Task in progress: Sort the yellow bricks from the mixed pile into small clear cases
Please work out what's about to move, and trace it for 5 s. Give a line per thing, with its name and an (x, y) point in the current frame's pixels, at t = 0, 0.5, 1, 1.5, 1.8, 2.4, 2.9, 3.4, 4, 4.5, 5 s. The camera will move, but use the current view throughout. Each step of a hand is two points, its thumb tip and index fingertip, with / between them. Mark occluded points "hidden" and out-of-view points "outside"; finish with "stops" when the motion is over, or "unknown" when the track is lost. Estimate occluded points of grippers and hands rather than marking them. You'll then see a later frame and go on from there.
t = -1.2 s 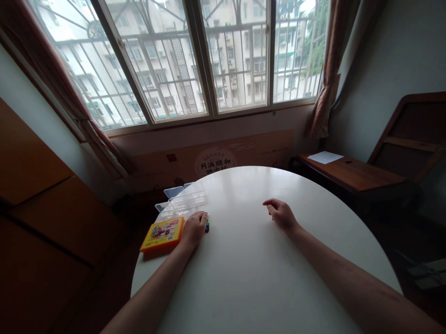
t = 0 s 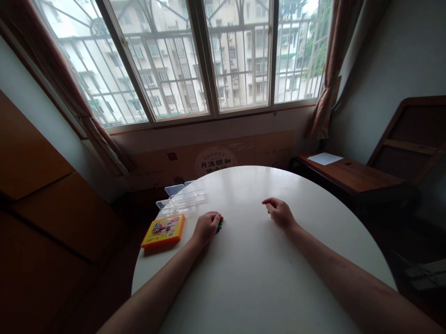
pile of mixed toy bricks: (219, 225) (245, 238) (269, 269) (271, 288) (261, 279) (271, 286) (270, 287) (266, 281) (261, 281) stops
left hand: (220, 214)/(224, 222) (246, 228)/(251, 237) (272, 259)/(279, 272) (277, 269)/(280, 281) (264, 232)/(270, 245) (283, 298)/(285, 287) (280, 295)/(278, 290) (277, 277)/(273, 276) (251, 250)/(258, 251) (253, 261)/(264, 263) (250, 248)/(257, 250)
right hand: (267, 205)/(262, 205) (268, 205)/(263, 204) (268, 204)/(263, 204) (269, 204)/(264, 203) (270, 203)/(265, 202) (268, 203)/(265, 202) (268, 204)/(264, 203) (270, 206)/(265, 205) (271, 241)/(266, 244) (272, 258)/(266, 261) (267, 243)/(263, 244)

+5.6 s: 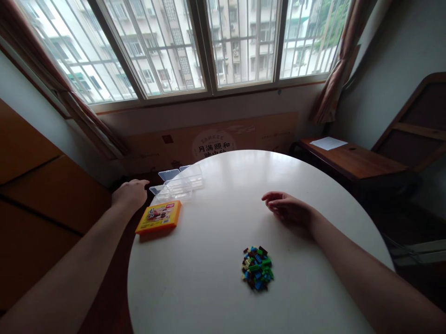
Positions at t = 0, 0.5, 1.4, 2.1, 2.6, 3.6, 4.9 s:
small clear plastic case: (166, 196) (165, 195) (226, 207) (242, 210) stops
left hand: (153, 187)/(149, 183) (155, 189)/(157, 187) (216, 194)/(220, 191) (233, 206)/(232, 203) (249, 250)/(247, 245) (243, 247)/(248, 252) (243, 240)/(251, 247)
right hand: (269, 206)/(263, 201) (269, 205)/(262, 198) (263, 213)/(259, 209) (260, 240)/(256, 241) (267, 259)/(265, 253) (260, 244)/(257, 246) (271, 239)/(255, 247)

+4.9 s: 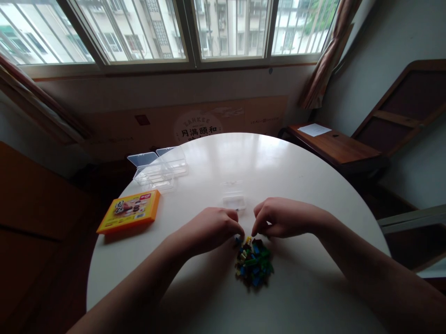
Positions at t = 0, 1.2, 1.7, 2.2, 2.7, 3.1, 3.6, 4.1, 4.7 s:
small clear plastic case: (234, 198) (234, 198) (233, 200) (233, 200) (238, 208) stops
left hand: (235, 233)/(245, 240) (231, 230)/(236, 235) (216, 221)/(221, 224) (219, 210)/(223, 210) (228, 212)/(232, 211) (233, 214)/(236, 213) (228, 215)/(233, 213) (232, 223)/(233, 221) (236, 220)/(232, 221)
right hand: (267, 230)/(250, 240) (269, 224)/(256, 231) (248, 207)/(238, 201) (243, 211)/(239, 212) (248, 221)/(244, 223) (255, 221)/(251, 225) (254, 220)/(245, 222) (251, 221)/(244, 222) (249, 217)/(242, 221)

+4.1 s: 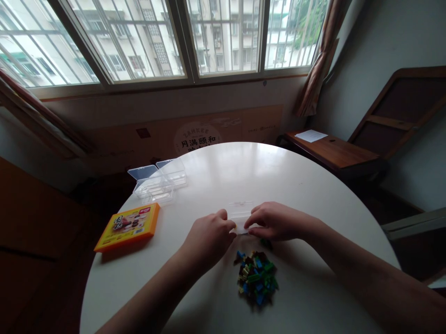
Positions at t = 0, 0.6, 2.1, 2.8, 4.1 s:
right hand: (253, 233)/(246, 234) (251, 228)/(244, 233) (246, 225)/(238, 226) (244, 224)/(237, 224) (243, 222)/(240, 227)

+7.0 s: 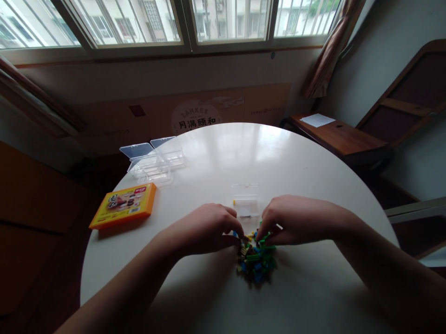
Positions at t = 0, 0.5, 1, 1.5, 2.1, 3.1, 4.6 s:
left hand: (236, 242)/(247, 245) (232, 238)/(243, 243) (225, 219)/(233, 222) (221, 210)/(227, 213) (223, 212)/(229, 216) (236, 251)/(249, 254) (232, 244)/(242, 249)
right hand: (272, 241)/(262, 252) (267, 238)/(254, 246) (258, 233)/(251, 243) (258, 236)/(249, 243) (257, 236)/(251, 242) (283, 272)/(270, 290) (267, 232)/(259, 237)

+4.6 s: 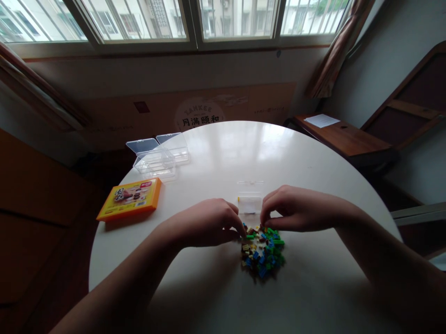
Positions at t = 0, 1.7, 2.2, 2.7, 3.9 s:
left hand: (237, 239)/(247, 243) (236, 258)/(250, 263) (239, 263)/(260, 270) (236, 265)/(258, 272) (242, 255)/(259, 264)
right hand: (272, 227)/(264, 232) (282, 260)/(267, 275) (289, 267)/(273, 282) (289, 267)/(273, 283) (272, 218)/(268, 223)

